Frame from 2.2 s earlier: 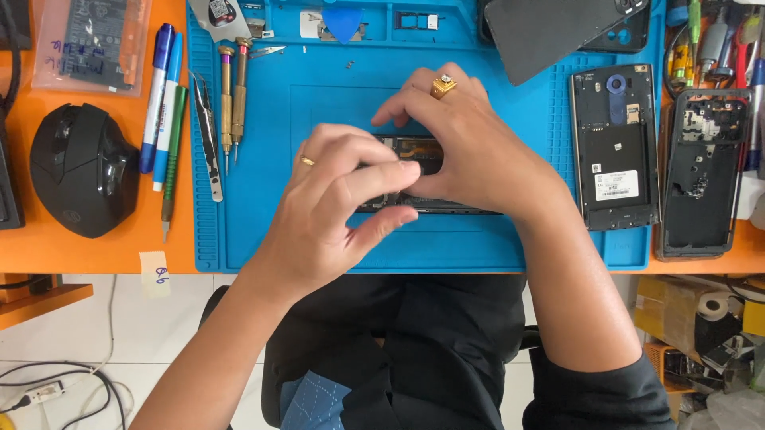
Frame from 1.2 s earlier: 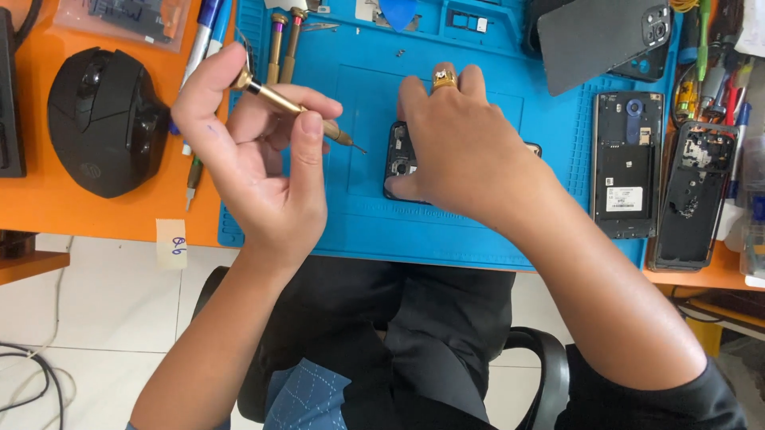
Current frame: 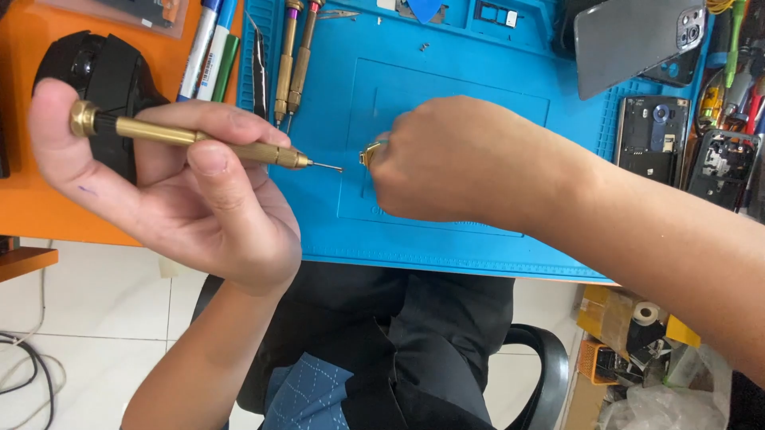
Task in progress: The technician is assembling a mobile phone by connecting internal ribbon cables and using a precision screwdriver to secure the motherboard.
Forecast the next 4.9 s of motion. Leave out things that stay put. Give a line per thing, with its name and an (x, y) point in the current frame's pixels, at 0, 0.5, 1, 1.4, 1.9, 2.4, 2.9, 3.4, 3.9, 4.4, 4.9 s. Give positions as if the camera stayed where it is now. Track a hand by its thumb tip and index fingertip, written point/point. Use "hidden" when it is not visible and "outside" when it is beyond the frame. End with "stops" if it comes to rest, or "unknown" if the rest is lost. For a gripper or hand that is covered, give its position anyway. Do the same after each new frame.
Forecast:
gold precision screwdriver with black band: (201, 141) (287, 114) (375, 135) (375, 145) (375, 144) (377, 143) (381, 150) (374, 145) (391, 159) (413, 183) (457, 189)
left hand: (245, 129)/(133, 83) (293, 116)/(201, 63) (379, 140)/(325, 101) (379, 148)/(322, 112) (383, 144)/(329, 108) (385, 142)/(325, 105) (391, 150)/(328, 117) (391, 145)/(323, 107) (412, 172)/(391, 130) (419, 192)/(423, 164) (454, 209)/(466, 192)
right hand: (428, 164)/(438, 172) (383, 183)/(394, 131) (402, 165)/(417, 161) (403, 169)/(434, 166) (406, 166)/(437, 171) (405, 166)/(434, 169) (403, 166)/(439, 174) (403, 164)/(441, 175) (437, 167)/(460, 102) (450, 156)/(456, 118) (450, 156)/(455, 119)

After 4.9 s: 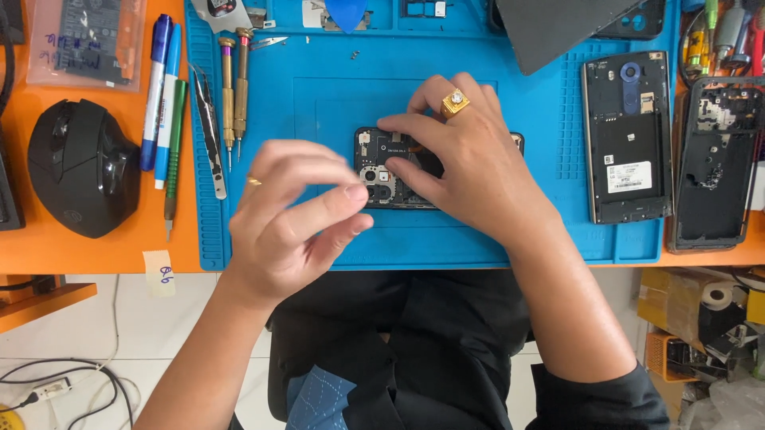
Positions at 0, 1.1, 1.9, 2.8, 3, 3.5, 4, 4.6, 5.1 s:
gold precision screwdriver with black band: (355, 191) hidden (335, 12) (335, 75) (335, 74) (336, 80) (329, 170) (344, 174) (356, 174)
left hand: (362, 210)/(357, 193) (369, 202)/(363, 176) (335, 6)/outside (352, 82)/(294, 16) (354, 82)/(294, 16) (361, 83)/(294, 22) (345, 185)/(320, 146) (364, 179)/(336, 161) (363, 180)/(366, 157)
right hand: (387, 158)/(382, 123) (389, 159)/(384, 125) (423, 113)/(416, 100) (408, 118)/(418, 124) (409, 117)/(418, 124) (402, 123)/(414, 125) (412, 115)/(431, 127) (429, 103)/(440, 112) (443, 94)/(447, 103)

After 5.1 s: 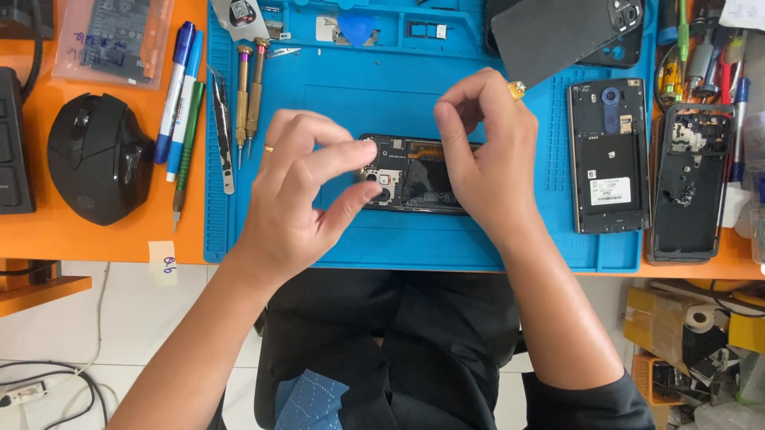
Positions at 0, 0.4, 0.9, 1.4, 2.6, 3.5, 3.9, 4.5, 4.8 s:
gold precision screwdriver with black band: (362, 170) (360, 172) (358, 175) (346, 159) (332, 128) (336, 135) (340, 140) (353, 133) (368, 177)
left hand: (368, 176)/(372, 154) (375, 180)/(377, 153) (373, 186)/(364, 151) (359, 175)/(341, 136) (341, 141)/(293, 92) (343, 149)/(290, 105) (349, 153)/(300, 111) (369, 153)/(343, 109) (377, 194)/(369, 159)
right hand: (442, 104)/(445, 112) (421, 117)/(433, 127) (438, 107)/(432, 105) (438, 109)/(429, 110) (380, 163)/(388, 161) (381, 160)/(398, 165) (382, 160)/(394, 164) (412, 139)/(400, 119) (389, 162)/(392, 132)

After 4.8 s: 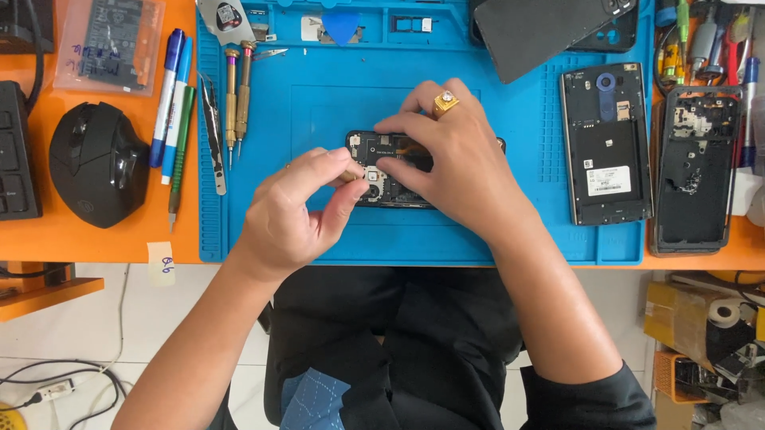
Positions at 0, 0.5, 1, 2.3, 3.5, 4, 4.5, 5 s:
gold precision screwdriver with black band: (351, 173) (351, 180) hidden (337, 15) (316, 89) (322, 93) (331, 111) (346, 121)
left hand: (362, 191)/(350, 156) (357, 198)/(346, 169) (359, 194)/(373, 175) (355, 31)/outside (334, 88)/(286, 36) (338, 94)/(301, 40) (353, 130)/(321, 75) (357, 125)/(354, 92)
right hand: (376, 159)/(377, 128) (375, 159)/(376, 128) (379, 157)/(376, 132) (404, 123)/(395, 118) (397, 127)/(400, 132) (399, 127)/(399, 131) (384, 145)/(382, 125) (384, 144)/(381, 127)

